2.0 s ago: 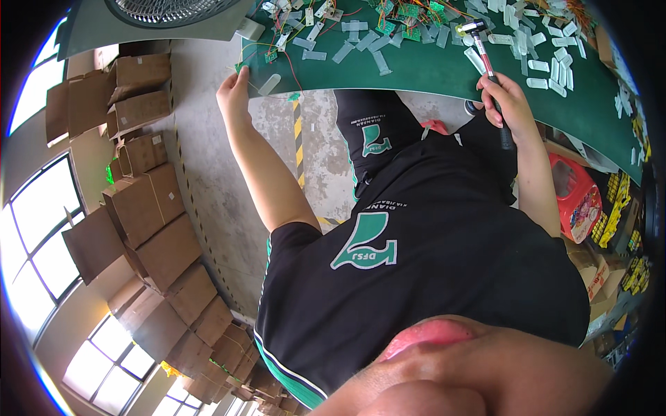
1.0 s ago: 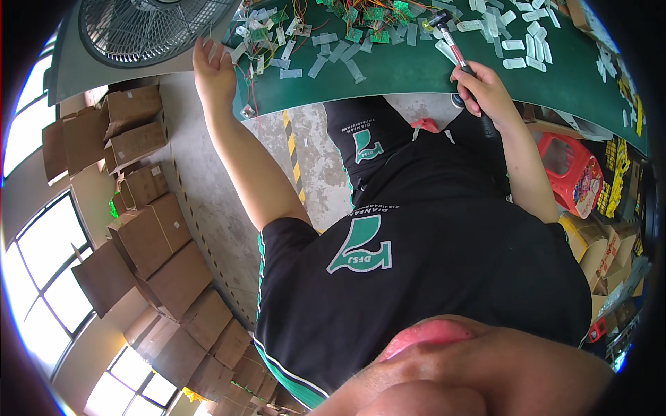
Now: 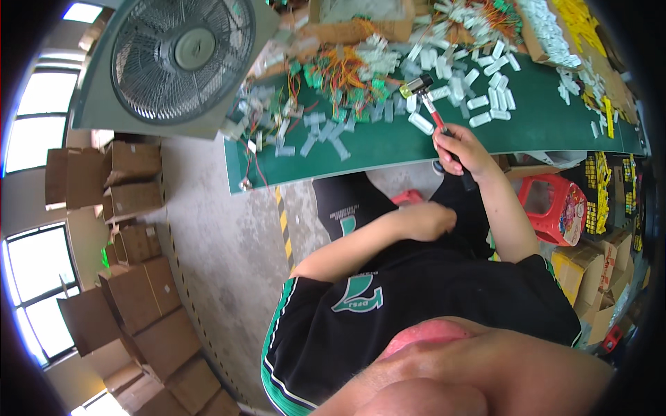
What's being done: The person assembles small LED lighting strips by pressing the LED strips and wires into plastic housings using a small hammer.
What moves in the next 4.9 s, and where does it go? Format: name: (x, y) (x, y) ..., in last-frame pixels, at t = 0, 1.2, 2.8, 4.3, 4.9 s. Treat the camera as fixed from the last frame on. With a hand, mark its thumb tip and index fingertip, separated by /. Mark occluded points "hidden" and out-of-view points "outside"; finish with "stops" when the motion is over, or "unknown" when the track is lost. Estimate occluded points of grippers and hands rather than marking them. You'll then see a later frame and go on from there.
small hammer with red and black handle: (439, 125) (409, 84) hidden (455, 94) (450, 75)
bundle of LED strips with orange wires and green boards: (346, 75) (346, 75) hidden (325, 72) (366, 69)
left hand: (449, 227)/(446, 228) (441, 192)/(438, 185) (304, 194)/(307, 194) (384, 86)/(384, 76) (382, 49)/(379, 44)
right hand: (437, 136)/(439, 145) (423, 97)/(432, 113) unknown

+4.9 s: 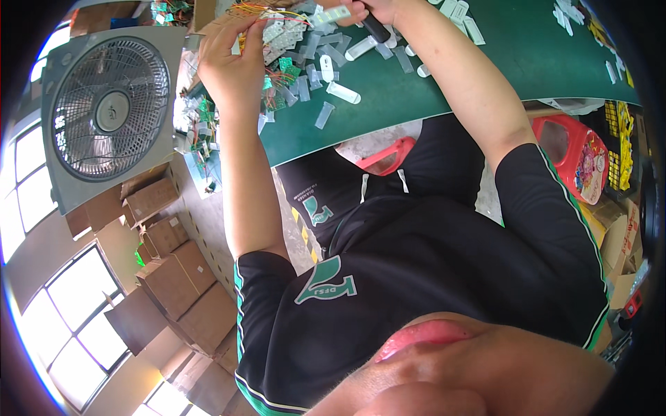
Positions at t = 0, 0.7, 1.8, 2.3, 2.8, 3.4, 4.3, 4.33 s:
small hammer with red and black handle: (366, 18) (345, 18) (317, 45) (316, 51) (318, 51) (357, 72) (366, 73) (367, 74)
bundle of LED strips with orange wires and green boards: (273, 44) (264, 52) (259, 55) stops
left hand: (266, 23)/(260, 20) (257, 64)/(253, 63) (267, 71)/(269, 75) (276, 87)/(276, 93) (280, 90)/(276, 81) (331, 92)/(329, 80) (336, 90)/(340, 76) (337, 90)/(341, 76)
right hand: outside (292, 3)/(314, 16) (281, 46)/(291, 53) (281, 58)/(288, 61) (287, 59)/(295, 62) (350, 88)/(364, 92) (354, 92)/(375, 89) (354, 92)/(376, 89)

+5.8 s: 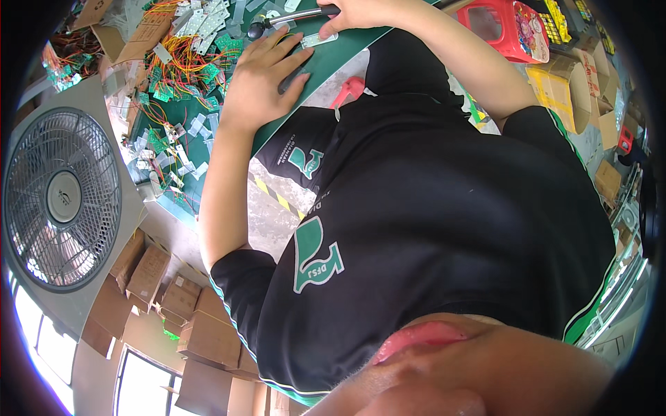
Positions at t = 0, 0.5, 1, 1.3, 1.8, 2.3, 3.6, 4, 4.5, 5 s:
small hammer with red and black handle: (317, 12) (317, 12) (314, 15) (313, 14) (307, 10) (301, 6) (339, 7) (348, 6) (349, 8) hidden
white oblong plastic housing: (319, 38) (320, 38) (330, 38) (332, 38) (332, 37) (332, 37) (333, 35) (332, 31) stops
left hand: (302, 73)/(312, 51) (303, 74)/(314, 52) (310, 77)/(322, 54) (310, 77)/(323, 55) (318, 75)/(323, 55) (334, 75)/(329, 51) (330, 69)/(330, 47) (318, 61)/(323, 43) (309, 39)/(306, 28) (324, 42)/(314, 25)
right hand: (326, 35)/(343, 13) (329, 35)/(343, 14) (330, 39)/(339, 17) (330, 40)/(339, 17) outside (308, 18)/(316, 9) (339, 26)/(343, 19) (338, 19)/(344, 19) (336, 18)/(340, 19) (335, 11)/(341, 15)

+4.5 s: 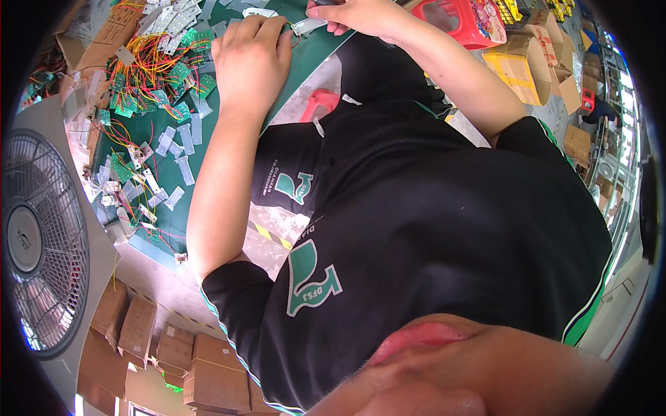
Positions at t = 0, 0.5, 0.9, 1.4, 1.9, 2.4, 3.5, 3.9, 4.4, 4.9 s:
small hammer with red and black handle: (325, 2) hidden hidden hidden (337, 18) hidden hidden hidden hidden (361, 27)
left hand: (285, 35)/(281, 24) (301, 37)/(290, 20) (300, 37)/(289, 19) stops
right hand: (311, 13)/(315, 15) (309, 6)/(315, 11) (308, 9)/(319, 1) (308, 20)/(313, 8) (323, 33)/(334, 17) (320, 14)/(326, 9) (314, 17)/(325, 9) (313, 18)/(327, 7) (373, 13)/(374, 28) (370, 36)/(379, 51)

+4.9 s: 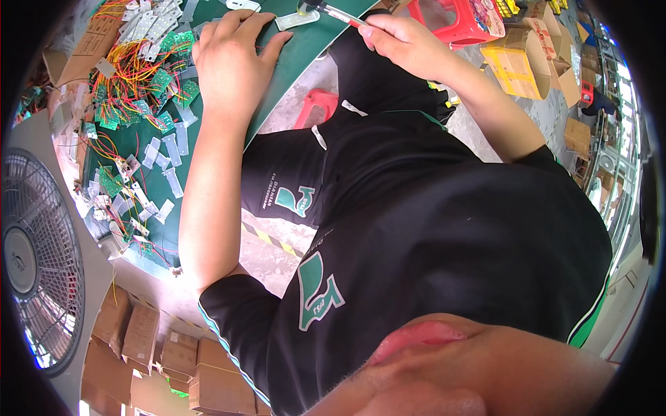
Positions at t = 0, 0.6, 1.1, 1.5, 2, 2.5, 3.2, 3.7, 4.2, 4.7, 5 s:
small hammer with red and black handle: (356, 22) (338, 16) (333, 5) outside outside outside outside outside outside outside outside
white oblong plastic housing: (298, 20) (298, 20) (295, 19) outside hidden hidden hidden hidden hidden hidden hidden
white oblong plastic housing: hidden hidden hidden hidden hidden hidden outside outside (297, 16) (307, 13) (307, 13)
left hand: (286, 35)/(271, 17) (289, 36)/(267, 16) (286, 34)/(268, 16) (253, 30)/(221, 3) (247, 29)/(223, 8) (233, 35)/(227, 21) (209, 83)/(199, 78) (248, 99)/(233, 87) (256, 100)/(239, 85) (206, 56)/(187, 50) (186, 51)/(167, 47)
right hand: (366, 31)/(376, 47) (344, 36)/(356, 39) (320, 15)/outside outside unknown

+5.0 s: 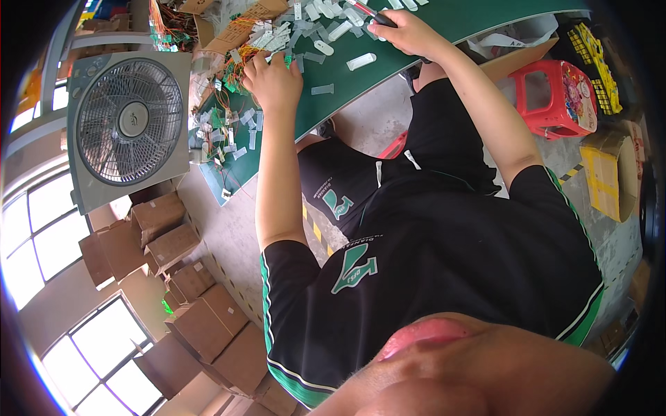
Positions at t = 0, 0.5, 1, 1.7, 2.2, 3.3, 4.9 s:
small hammer with red and black handle: (377, 17) (389, 13) (388, 11) (367, 19) (355, 70) (372, 61) (369, 44)
white oblong plastic housing: (361, 61) (361, 61) (361, 61) (361, 61) (361, 61) (362, 88) (360, 64)
LED strip with wired green board: hidden (227, 61) (174, 66) (146, 25) (356, 106) (355, 91) (355, 65)
left hand: (293, 64)/(281, 56) (240, 56)/(226, 60) (155, 65)/(155, 69) (152, 34)/(153, 36) (360, 111)/(352, 109) (353, 94)/(345, 83) (352, 74)/(346, 62)
right hand: (369, 31)/(375, 34) (378, 21)/(382, 27) (376, 20)/(380, 26) (358, 35)/(366, 42) (349, 97)/(355, 96) (371, 82)/(369, 78) (365, 59)/(371, 49)

